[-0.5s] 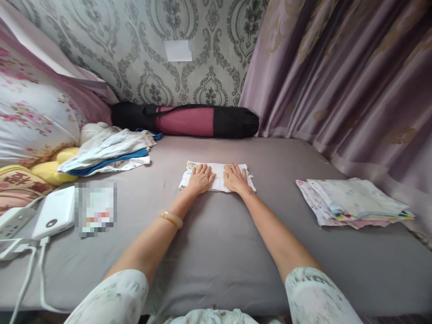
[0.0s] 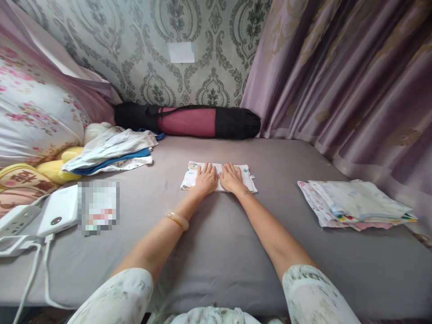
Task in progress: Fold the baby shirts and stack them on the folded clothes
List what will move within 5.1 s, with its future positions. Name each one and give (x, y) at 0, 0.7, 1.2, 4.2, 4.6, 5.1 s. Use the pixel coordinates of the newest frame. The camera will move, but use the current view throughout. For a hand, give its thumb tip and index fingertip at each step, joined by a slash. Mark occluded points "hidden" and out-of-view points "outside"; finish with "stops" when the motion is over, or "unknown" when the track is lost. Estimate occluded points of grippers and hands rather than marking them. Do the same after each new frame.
folded white garment with orange print: (219, 177) (219, 177) (219, 177) (261, 173) (310, 175) (360, 193)
left hand: (217, 175)/(215, 168) (205, 175)/(204, 172) (211, 176)/(205, 169) unknown
right hand: (221, 173)/(222, 166) (211, 173)/(214, 166) (228, 171)/(231, 165) (294, 170)/(290, 170) (344, 165)/(340, 165) (393, 180)/(398, 179)

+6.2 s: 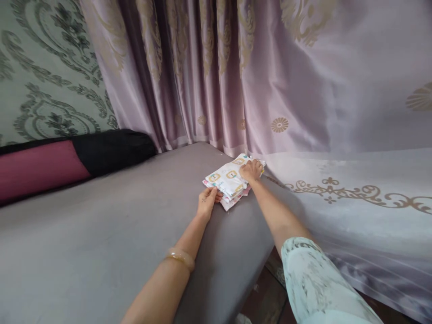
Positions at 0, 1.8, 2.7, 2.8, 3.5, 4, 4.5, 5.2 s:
folded white garment with orange print: (234, 175) hidden hidden hidden hidden (206, 186) stops
white long-sleeved baby shirt: hidden hidden hidden outside outside outside outside (29, 248)
left hand: (219, 184)/(219, 190) (116, 235)/(121, 234) unknown
right hand: (245, 165)/(248, 164) (153, 204)/(149, 195) (97, 247)/(105, 233) (98, 246)/(105, 233) (99, 246)/(103, 234) (100, 247)/(99, 237) (93, 241)/(72, 230) (114, 198)/(109, 201)

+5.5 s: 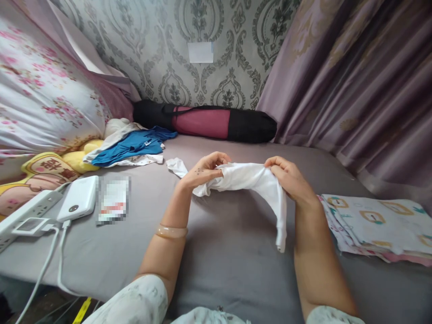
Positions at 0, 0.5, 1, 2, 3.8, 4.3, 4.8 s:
white long-sleeved baby shirt: (236, 177) (235, 182) (234, 184) (237, 181) (230, 135) (233, 154) (237, 143)
left hand: (226, 174)/(229, 163) (229, 166)/(232, 165) (238, 169)/(238, 170) (220, 175)/(222, 168) (188, 88)/(188, 97) unknown
right hand: (269, 170)/(264, 169) (270, 186)/(260, 182) (246, 170)/(240, 168) (255, 168)/(257, 178) (292, 105)/(286, 111) (284, 105)/(281, 112) (295, 97)/(291, 105)

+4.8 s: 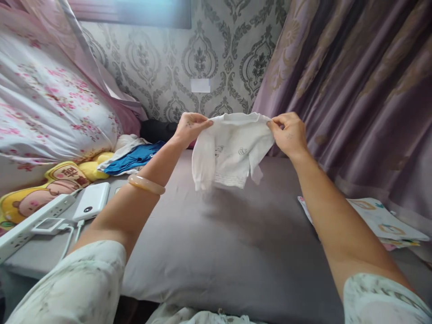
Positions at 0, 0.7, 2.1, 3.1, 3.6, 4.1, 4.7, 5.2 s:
white long-sleeved baby shirt: (231, 150) (233, 155) (225, 210) (223, 200) (223, 199) (226, 195) stops
left hand: (211, 120)/(206, 119) (207, 124)/(209, 127) (210, 171)/(209, 173) (216, 168)/(214, 168) (214, 165)/(212, 166) (225, 169)/(226, 168) (244, 179)/(247, 177) (249, 178)/(249, 176)
right hand: (268, 119)/(267, 124) (270, 127)/(266, 131) (244, 178)/(244, 181) (235, 170)/(235, 171) (235, 168)/(236, 168) (264, 191)/(267, 197) (275, 186)/(276, 187) (286, 189)/(288, 192)

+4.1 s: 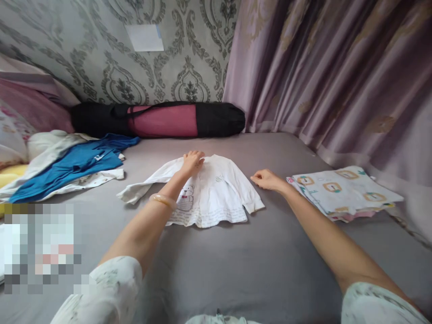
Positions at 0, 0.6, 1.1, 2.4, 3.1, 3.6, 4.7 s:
white long-sleeved baby shirt: (208, 191) (207, 192) (205, 190) (204, 190) (199, 191) (204, 190) (207, 190)
left hand: (203, 160)/(205, 157) (227, 168)/(230, 164) (232, 166)/(232, 162) (235, 172)/(231, 167) (179, 173)/(177, 166) unknown
right hand: (250, 178)/(254, 184) (262, 171)/(263, 171) (273, 170)/(275, 173) (247, 172)/(246, 165) (206, 164)/(212, 157) (206, 163)/(210, 156) (175, 167)/(180, 160)

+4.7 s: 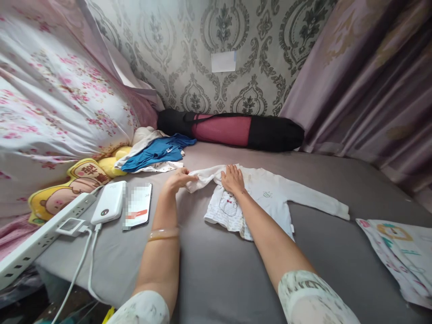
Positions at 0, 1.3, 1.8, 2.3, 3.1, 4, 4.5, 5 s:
white long-sleeved baby shirt: (251, 202) (252, 202) (251, 199) (251, 200) (243, 203) (241, 200) (246, 200) (249, 202)
left hand: (198, 178)/(192, 177) (183, 166)/(177, 167) (175, 167)/(172, 168) unknown
right hand: (223, 172)/(227, 166) (218, 171)/(219, 166) (216, 171)/(220, 166) (215, 171)/(220, 165) (228, 170)/(231, 162) (231, 175)/(234, 167) (283, 190)/(278, 189) (288, 251)/(286, 224)

